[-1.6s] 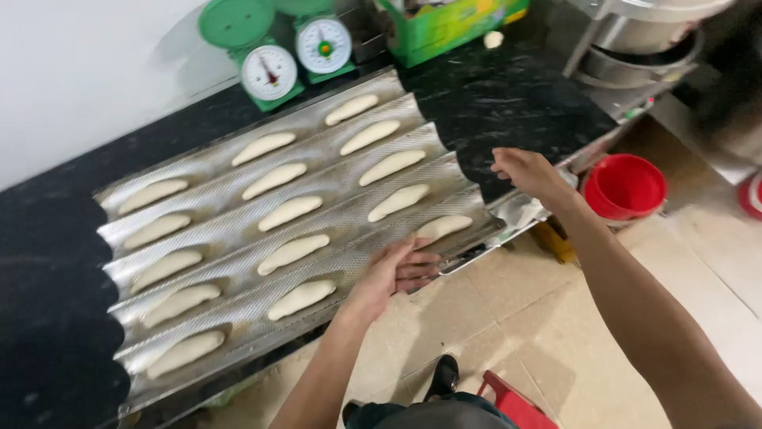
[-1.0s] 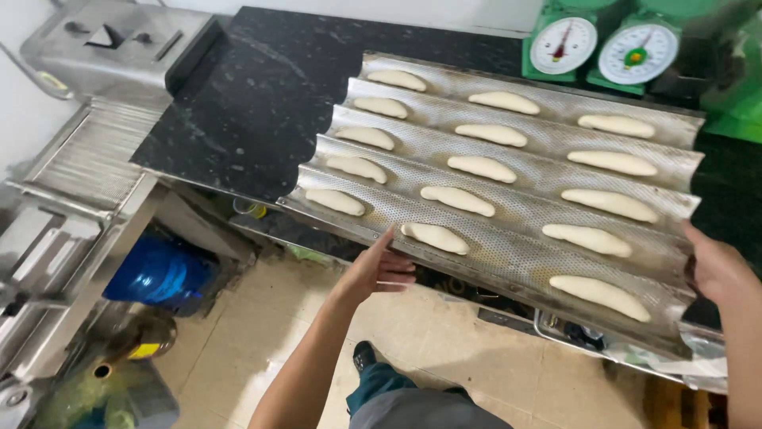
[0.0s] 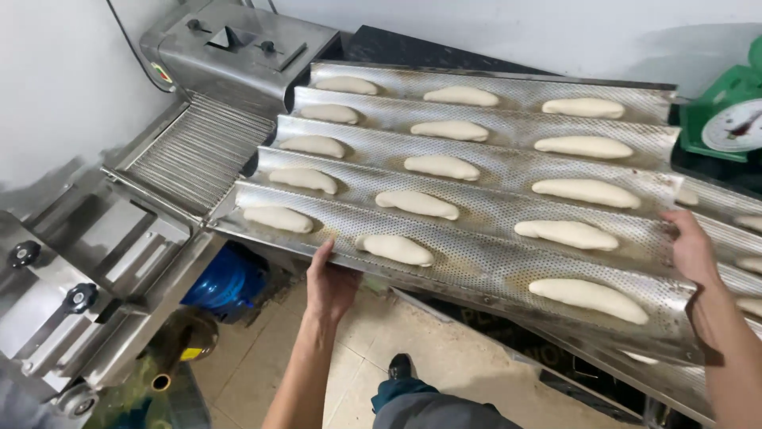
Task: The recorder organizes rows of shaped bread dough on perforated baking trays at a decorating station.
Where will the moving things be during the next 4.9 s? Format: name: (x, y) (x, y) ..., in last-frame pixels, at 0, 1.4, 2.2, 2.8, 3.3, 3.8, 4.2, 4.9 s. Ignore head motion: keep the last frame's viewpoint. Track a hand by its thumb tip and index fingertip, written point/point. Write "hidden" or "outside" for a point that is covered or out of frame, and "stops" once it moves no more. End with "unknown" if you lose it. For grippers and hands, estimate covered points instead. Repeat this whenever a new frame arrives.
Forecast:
perforated baking tray with dough: (458, 185) (295, 99) (317, 106) (330, 95) stops
shaped dough piece: hidden (505, 91) (505, 91) (505, 100) (504, 87) (517, 75) (517, 78) (506, 57)
left hand: (329, 243)/(343, 234) (324, 139)/(331, 133) (350, 155)/(365, 169) (422, 111)/(431, 122) (511, 82)/(517, 104) (520, 91)/(520, 96) (504, 91)/(505, 99) (486, 81)/(485, 84)
right hand: (666, 234)/(661, 215) (503, 140)/(496, 140) (499, 133)/(492, 135) (511, 111)/(512, 106) (503, 101)/(509, 97) (528, 104)/(534, 100) (542, 110)/(544, 107) (489, 118)/(493, 112)

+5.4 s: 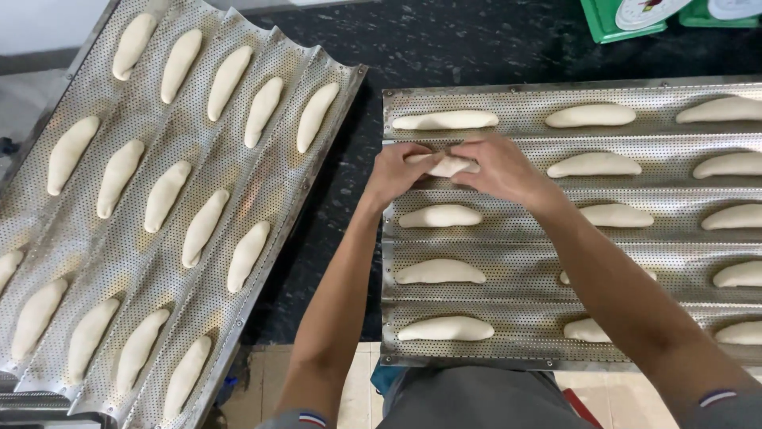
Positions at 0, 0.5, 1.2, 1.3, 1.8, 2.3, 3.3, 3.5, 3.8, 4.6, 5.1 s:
shaped dough piece: (443, 164) (450, 154) (448, 163) (450, 161) (458, 160) stops
shaped dough piece: (441, 217) (441, 217) (441, 217) (441, 217) (420, 211) (437, 199) (451, 202) (454, 202) (457, 179) stops
shaped dough piece: (441, 273) (441, 273) (441, 273) (441, 273) (441, 273) (441, 273) (441, 273) (441, 273) (431, 249) (455, 222) (461, 228)
left hand: (437, 153)/(433, 156) (435, 149)/(437, 139) (404, 164)/(393, 150) (410, 164)/(407, 155) (413, 184)/(412, 176) (441, 202)/(435, 186) (412, 205)/(402, 190) (412, 205)/(409, 197) (404, 216)/(398, 207) (454, 223)/(452, 201) (421, 226)/(424, 218)
right hand: (449, 184)/(446, 153) (459, 156)/(455, 139) (491, 168)/(492, 150) (490, 165)/(490, 149) (423, 218)/(416, 208) (456, 214)/(452, 191) (497, 206)/(500, 194) (494, 206)/(497, 192) (433, 251)/(430, 235) (477, 236)/(469, 211) (495, 236)/(492, 216)

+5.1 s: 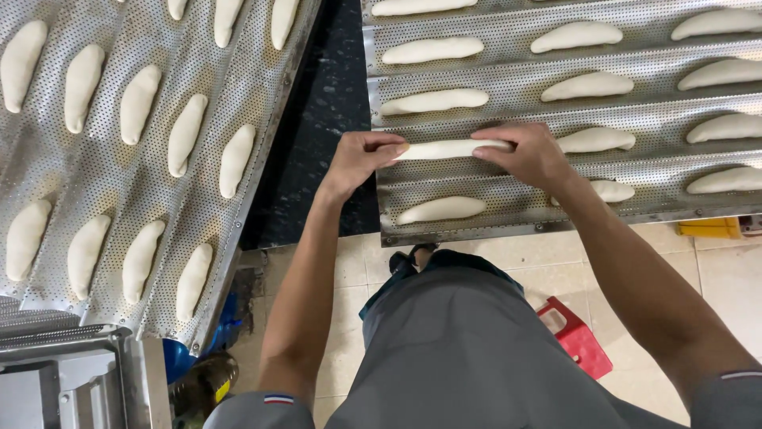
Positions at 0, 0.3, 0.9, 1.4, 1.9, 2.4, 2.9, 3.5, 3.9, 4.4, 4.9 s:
shaped dough piece: (441, 210) (441, 210) (417, 202) (459, 196) (457, 194) (468, 197) (520, 154) stops
shaped dough piece: (581, 5) (581, 5) (581, 5) (581, 5) (581, 5) (581, 5) (581, 5) outside outside outside outside
left hand: (401, 148)/(404, 141) (396, 157)/(388, 142) (409, 173)/(409, 163) (453, 187)/(442, 174) (419, 181)/(421, 172) (412, 191)/(393, 174) (516, 58)/(510, 55) outside outside outside outside
right hand: (478, 157)/(475, 138) (488, 154)/(488, 141) (424, 206)/(421, 192) (464, 198)/(460, 174) (494, 182)/(488, 166) (505, 185)/(502, 167) (584, 21)/(584, 5) (619, 1)/outside outside outside (606, 33)/(603, 14)

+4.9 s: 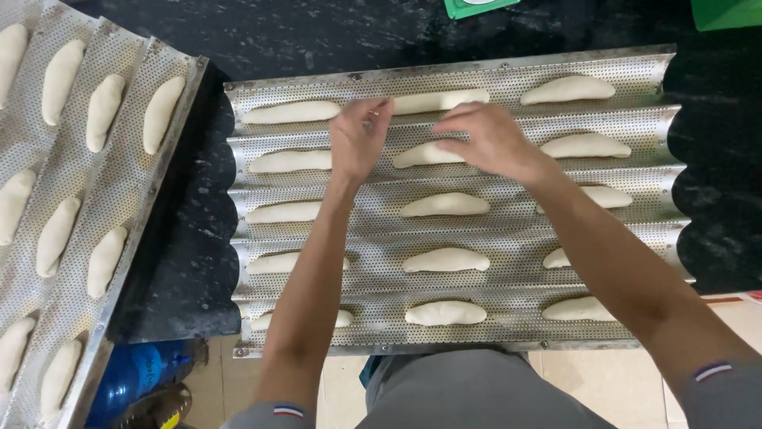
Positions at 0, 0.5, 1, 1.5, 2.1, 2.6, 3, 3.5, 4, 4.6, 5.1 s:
shaped dough piece: (444, 206) (444, 206) (444, 206) (444, 206) (409, 202) (441, 194) (440, 189) (437, 192) (431, 181) stops
shaped dough piece: (446, 260) (446, 260) (446, 260) (446, 260) (446, 260) (446, 260) (446, 260) (446, 260) (410, 250) (431, 232) (444, 229)
left hand: (392, 109)/(385, 101) (427, 144)/(426, 153) (420, 145)/(423, 135) (392, 157)/(387, 146) (403, 182)/(401, 172) (446, 198)/(442, 183) (408, 192)/(410, 182) (394, 202)/(385, 193) (396, 224)/(394, 213) (433, 238)/(430, 220) (410, 231)/(413, 219)
right hand: (439, 148)/(435, 130) (438, 173)/(435, 146) (460, 149)/(453, 130) (475, 160)/(476, 142) (422, 209)/(416, 197) (451, 211)/(450, 189) (480, 192)/(474, 179) (479, 201)/(480, 185) (416, 258)/(416, 242) (451, 252)/(449, 223) (473, 236)/(470, 216)

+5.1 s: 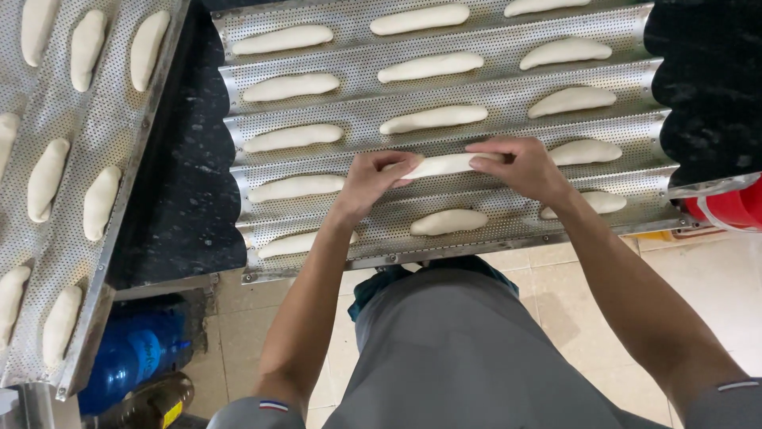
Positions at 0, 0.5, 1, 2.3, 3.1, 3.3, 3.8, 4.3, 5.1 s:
shaped dough piece: (445, 164) (446, 160) (434, 163) hidden hidden (499, 100) stops
shaped dough piece: (449, 223) (449, 223) (449, 223) (436, 200) (442, 201) (450, 199) (501, 200) stops
shaped dough piece: (545, 4) (545, 4) (545, 4) (545, 4) (545, 4) (545, 4) (545, 4) (515, 4) outside
left hand: (412, 166)/(414, 156) (406, 171)/(397, 161) (397, 176)/(392, 158) (398, 199)/(398, 188) (398, 210)/(396, 205) (405, 209)/(403, 202) (516, 45)/(511, 35) outside outside
right hand: (474, 166)/(470, 149) (491, 159)/(491, 140) (472, 171)/(471, 149) (467, 190)/(460, 178) (484, 195)/(485, 178) (489, 193)/(489, 178) (566, 10)/outside (525, 11)/(509, 8) outside

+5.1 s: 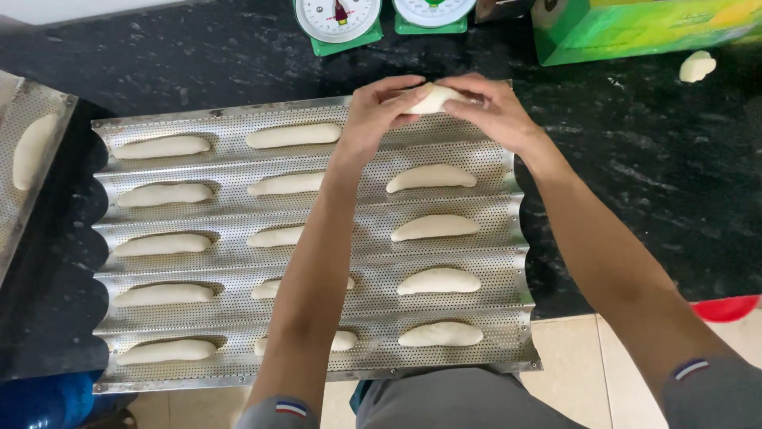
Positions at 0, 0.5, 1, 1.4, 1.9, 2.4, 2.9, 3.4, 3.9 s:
shaped dough piece: (433, 99) (444, 118) (439, 115) (429, 120) stops
shaped dough piece: (431, 179) (431, 179) (431, 179) (407, 172) (426, 156) (443, 169) (434, 166) (434, 174) (434, 174)
left hand: (422, 94)/(424, 87) (402, 115)/(405, 109) (396, 118)/(391, 107) (401, 151)/(400, 156) (425, 158)/(424, 145) (405, 167)/(406, 160) (396, 176)/(393, 165) (412, 200)/(416, 212) (431, 212)/(433, 195)
right hand: (445, 111)/(438, 89) (473, 119)/(471, 104) (475, 121)/(474, 98) (409, 185)/(406, 179) (445, 169)/(438, 145) (477, 171)/(471, 155) (470, 177)/(466, 159) (421, 233)/(415, 216) (455, 219)/(447, 196)

